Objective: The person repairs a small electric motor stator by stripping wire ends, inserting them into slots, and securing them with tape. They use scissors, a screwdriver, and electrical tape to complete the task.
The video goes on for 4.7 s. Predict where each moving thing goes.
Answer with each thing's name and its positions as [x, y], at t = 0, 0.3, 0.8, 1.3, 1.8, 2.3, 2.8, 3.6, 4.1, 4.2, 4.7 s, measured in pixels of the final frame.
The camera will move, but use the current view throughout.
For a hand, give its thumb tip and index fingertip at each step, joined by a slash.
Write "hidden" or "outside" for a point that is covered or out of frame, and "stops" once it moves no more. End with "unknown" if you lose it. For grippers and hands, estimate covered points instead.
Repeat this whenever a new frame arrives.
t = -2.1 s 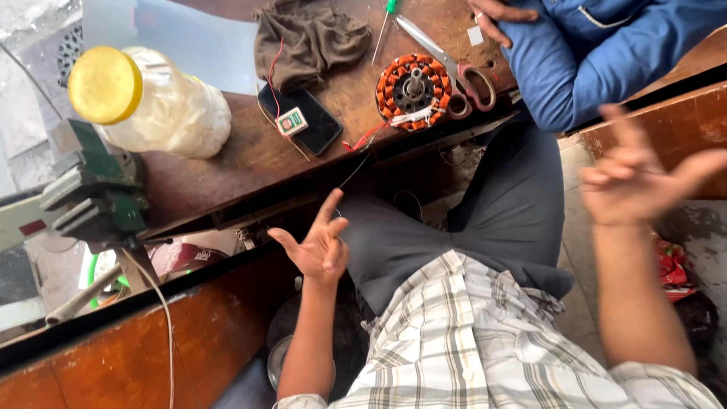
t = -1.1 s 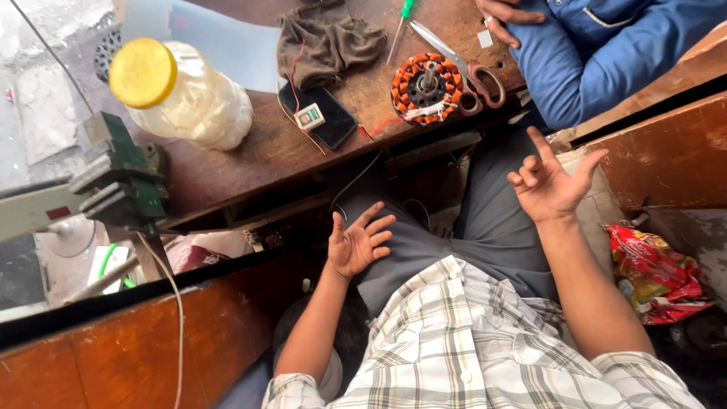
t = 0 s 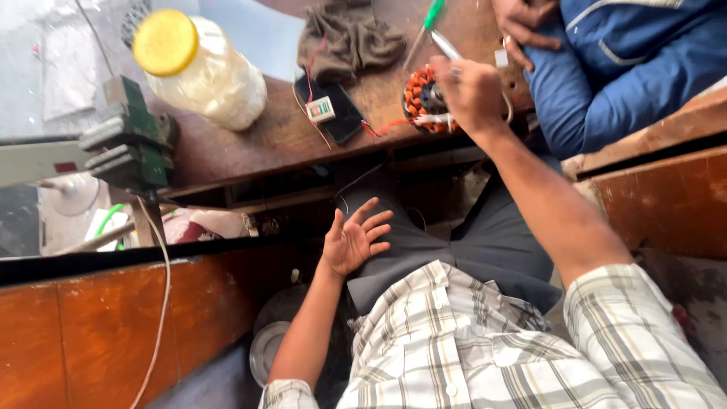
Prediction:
copper-wound motor stator: [434, 98] [470, 137] [539, 165] [541, 182] [519, 197] [518, 200] [503, 213] [475, 196] [472, 200] [474, 201] [450, 209]
left hand: [337, 213]/[376, 205] [408, 204]/[372, 158] [447, 137]/[428, 106] [527, 196]/[499, 132] [531, 212]/[506, 139] [536, 267]/[509, 162] [505, 246]/[511, 186] [501, 244]/[460, 157] [496, 251]/[456, 164] [496, 253]/[461, 164] [410, 179]/[459, 170]
right hand: [439, 69]/[448, 81] [486, 93]/[460, 123] [578, 130]/[539, 159] [592, 127]/[554, 165] [634, 178]/[562, 193] [606, 157]/[555, 188] [583, 163]/[544, 194] [529, 193]/[507, 173] [497, 219]/[489, 178] [499, 219]/[491, 180] [440, 239]/[464, 190]

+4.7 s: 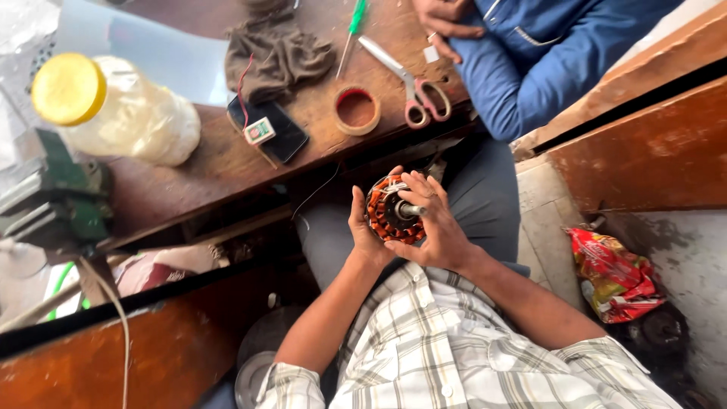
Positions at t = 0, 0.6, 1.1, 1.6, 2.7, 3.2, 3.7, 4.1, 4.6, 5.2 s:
copper-wound motor stator: [396, 210] [397, 205] [401, 204] [398, 204] [398, 201] [398, 219] [405, 210] [405, 211] [413, 211] [411, 208]
green-handled screwdriver: [351, 34] [351, 34] hidden hidden [321, 30] [347, 81] [382, 147] [419, 217] [427, 207] [421, 233]
left hand: [350, 186]/[399, 169] [362, 185]/[396, 177] [364, 184]/[405, 177] [364, 183]/[401, 174] [360, 169]/[408, 162] [361, 192]/[409, 185] [360, 181]/[414, 172] [357, 185]/[416, 173] [360, 184]/[425, 176] [352, 187]/[421, 173]
right hand: [388, 246]/[403, 192] [388, 227]/[418, 182] [383, 229]/[419, 182] [381, 232]/[411, 183] [330, 47]/[353, 32] unknown

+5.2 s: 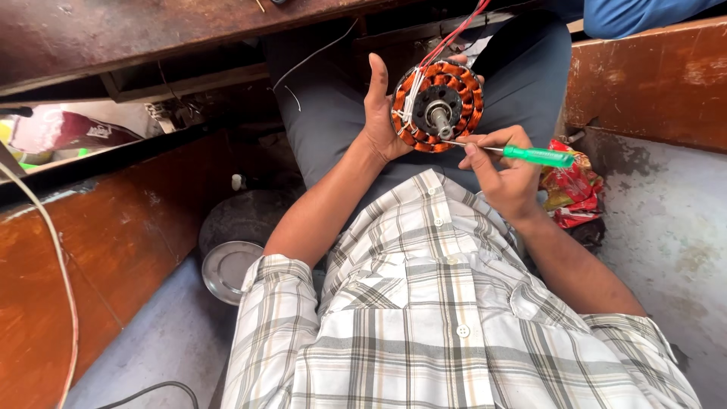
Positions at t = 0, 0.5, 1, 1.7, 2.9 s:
green-handled screwdriver: [505, 151] [485, 167] [489, 164] [472, 154] [465, 172]
left hand: [369, 62]/[461, 62] [365, 61]/[463, 69] [369, 59]/[466, 65] [400, 74]/[456, 55] [382, 59]/[450, 56]
right hand: [472, 148]/[485, 141] [455, 164]/[463, 160] [456, 156]/[466, 156] [439, 142]/[451, 143] [436, 157]/[446, 156]

